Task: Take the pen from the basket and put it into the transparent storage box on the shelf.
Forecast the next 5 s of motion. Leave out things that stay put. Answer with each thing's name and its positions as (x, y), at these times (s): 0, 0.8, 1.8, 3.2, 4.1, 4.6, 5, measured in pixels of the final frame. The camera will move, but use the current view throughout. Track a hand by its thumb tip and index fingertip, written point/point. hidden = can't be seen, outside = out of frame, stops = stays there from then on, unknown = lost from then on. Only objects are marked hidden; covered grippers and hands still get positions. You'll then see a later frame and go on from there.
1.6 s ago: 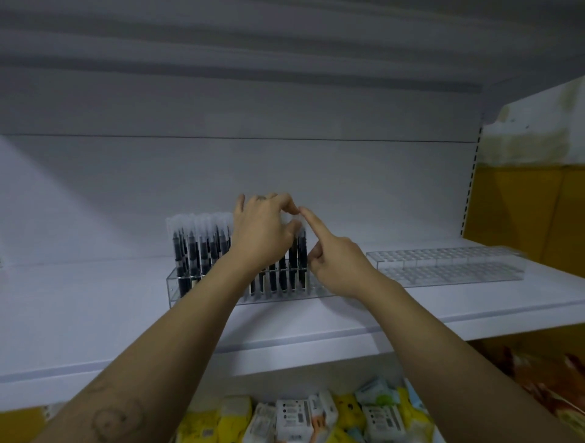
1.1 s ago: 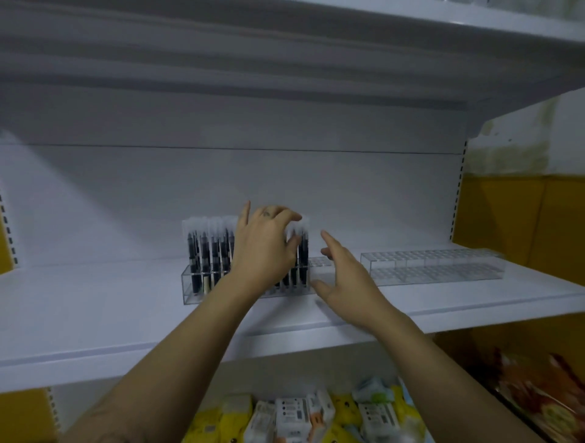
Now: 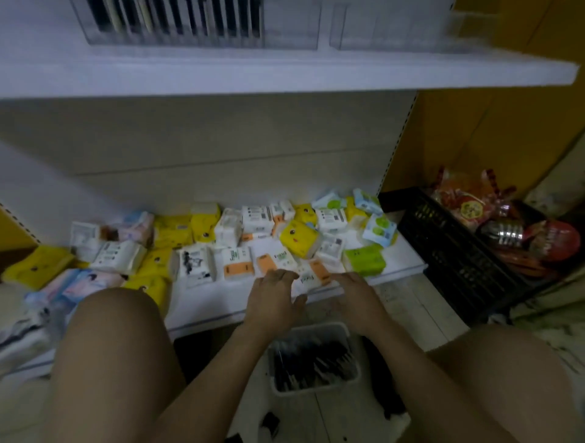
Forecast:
black pen with clear cap and cream end: hidden hidden hidden (288, 323) (295, 291) (321, 172) (325, 23)
black pen with clear cap: hidden hidden hidden (315, 317) (326, 271) (344, 175) (348, 31)
left hand: (307, 292)/(298, 270) (299, 367)/(296, 370) (291, 365)/(293, 375) (294, 311)/(297, 319) (303, 255)/(306, 263) (330, 133)/(329, 121) outside
right hand: (328, 298)/(329, 272) (334, 364)/(339, 368) (312, 377)/(312, 372) (311, 323)/(310, 336) (323, 266)/(317, 268) (341, 140)/(361, 97) outside

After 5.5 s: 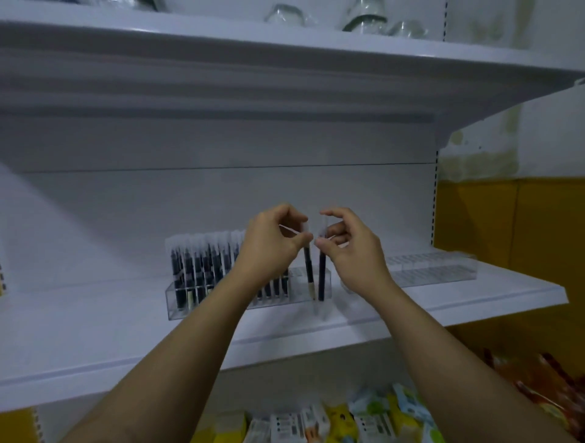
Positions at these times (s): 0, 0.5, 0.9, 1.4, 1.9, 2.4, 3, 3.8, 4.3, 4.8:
black pen with clear cap and cream end: (309, 262) (297, 237) (291, 241) (291, 251) hidden hidden hidden hidden hidden hidden
black pen with clear cap: (323, 262) (311, 236) (303, 238) (298, 255) (298, 256) (298, 256) (298, 256) hidden hidden hidden
left hand: (312, 231)/(308, 222) (304, 210)/(302, 203) (298, 218)/(294, 214) (293, 225)/(290, 225) (296, 232)/(293, 214) (319, 300)/(318, 274) outside outside outside outside
right hand: (316, 237)/(320, 211) (310, 213)/(317, 194) (300, 219)/(305, 202) (297, 247)/(291, 220) (304, 256)/(306, 216) (333, 301)/(337, 259) outside outside outside outside

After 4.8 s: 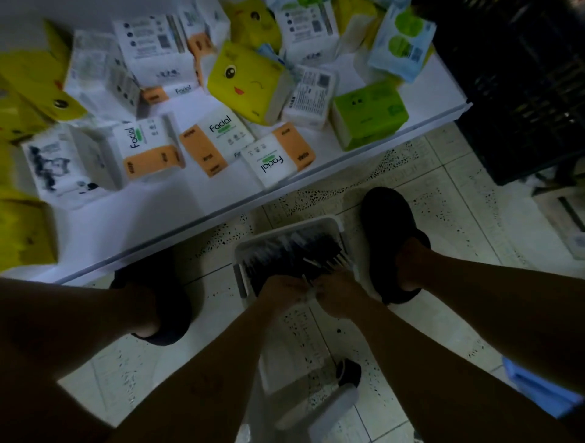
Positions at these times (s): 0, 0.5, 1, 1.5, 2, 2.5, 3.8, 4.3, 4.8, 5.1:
black pen with clear cap and cream end: hidden hidden (264, 272) (275, 264) (260, 261) (203, 215) hidden hidden hidden hidden
black pen with clear cap and cream end: hidden hidden (318, 266) (319, 270) (311, 257) (296, 225) hidden hidden hidden hidden
left hand: (300, 295)/(300, 292) (290, 298)/(285, 279) (270, 261)/(280, 265) (277, 262)/(279, 276) (265, 253)/(270, 261) (196, 213)/(211, 224) unknown
right hand: (321, 291)/(316, 285) (322, 282)/(324, 279) (318, 282)/(327, 272) (316, 292)/(325, 303) (322, 268)/(319, 275) (278, 238)/(268, 223) unknown

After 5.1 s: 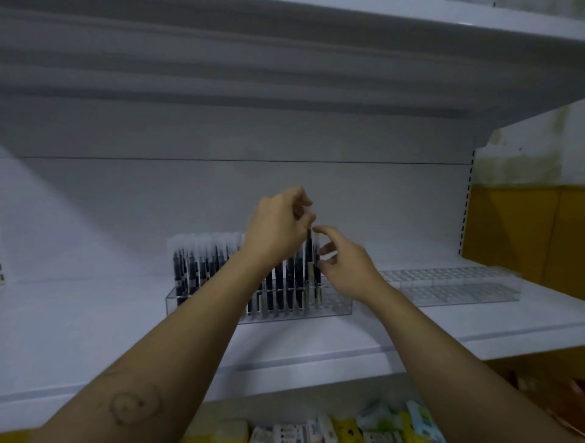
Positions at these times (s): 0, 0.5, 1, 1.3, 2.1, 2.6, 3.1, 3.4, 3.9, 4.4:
black pen with clear cap and cream end: (309, 247) (308, 268) (310, 271) (310, 271) (310, 271) hidden hidden hidden hidden hidden
left hand: (313, 210)/(308, 203) (312, 225)/(309, 222) (316, 239)/(316, 221) (308, 270)/(306, 238) outside outside outside outside outside outside
right hand: (319, 259)/(311, 227) (332, 277)/(315, 224) (327, 276)/(325, 217) (328, 288)/(333, 238) outside outside outside outside outside outside

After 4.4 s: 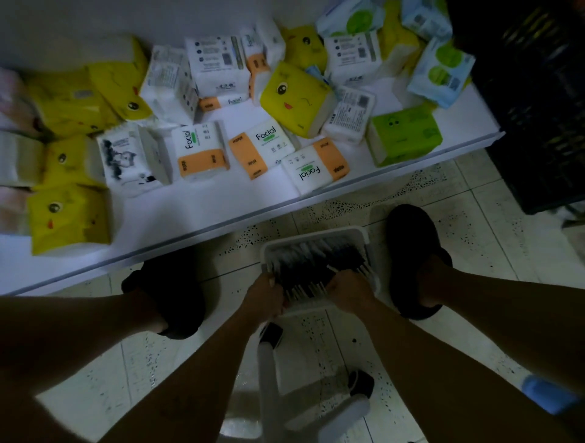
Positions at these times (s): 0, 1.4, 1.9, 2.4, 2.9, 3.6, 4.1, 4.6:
black pen with clear cap: (272, 286) (291, 185) hidden hidden hidden hidden hidden hidden
black pen with clear cap and cream end: (339, 273) (362, 168) hidden hidden hidden hidden hidden hidden
left hand: (277, 285)/(279, 278) (305, 193)/(314, 210) unknown
right hand: (336, 290)/(336, 303) (370, 189)/(348, 178) unknown

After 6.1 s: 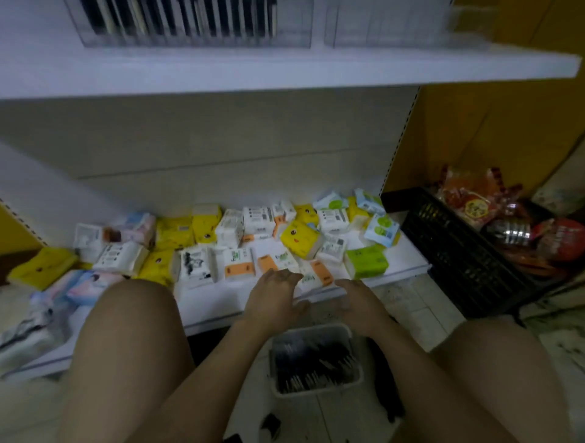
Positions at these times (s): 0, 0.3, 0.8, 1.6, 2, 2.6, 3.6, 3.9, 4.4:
black pen with clear cap: hidden hidden hidden hidden hidden (302, 349) (332, 263) (349, 218) (367, 35)
black pen with clear cap: hidden hidden hidden hidden hidden (323, 357) (351, 257) (372, 213) (401, 42)
left hand: (310, 299)/(302, 270) (305, 339)/(299, 326) (331, 374)/(329, 370) (320, 371)/(323, 378) (314, 367)/(312, 364) (308, 356)/(304, 347) (333, 249)/(335, 222) (350, 194)/(352, 161) outside
right hand: (332, 308)/(334, 280) (322, 341)/(325, 328) (346, 357)/(349, 362) (328, 379)/(325, 368) (329, 379)/(326, 364) (331, 354)/(333, 360) (344, 245)/(343, 221) (369, 192)/(367, 165) (397, 11)/outside

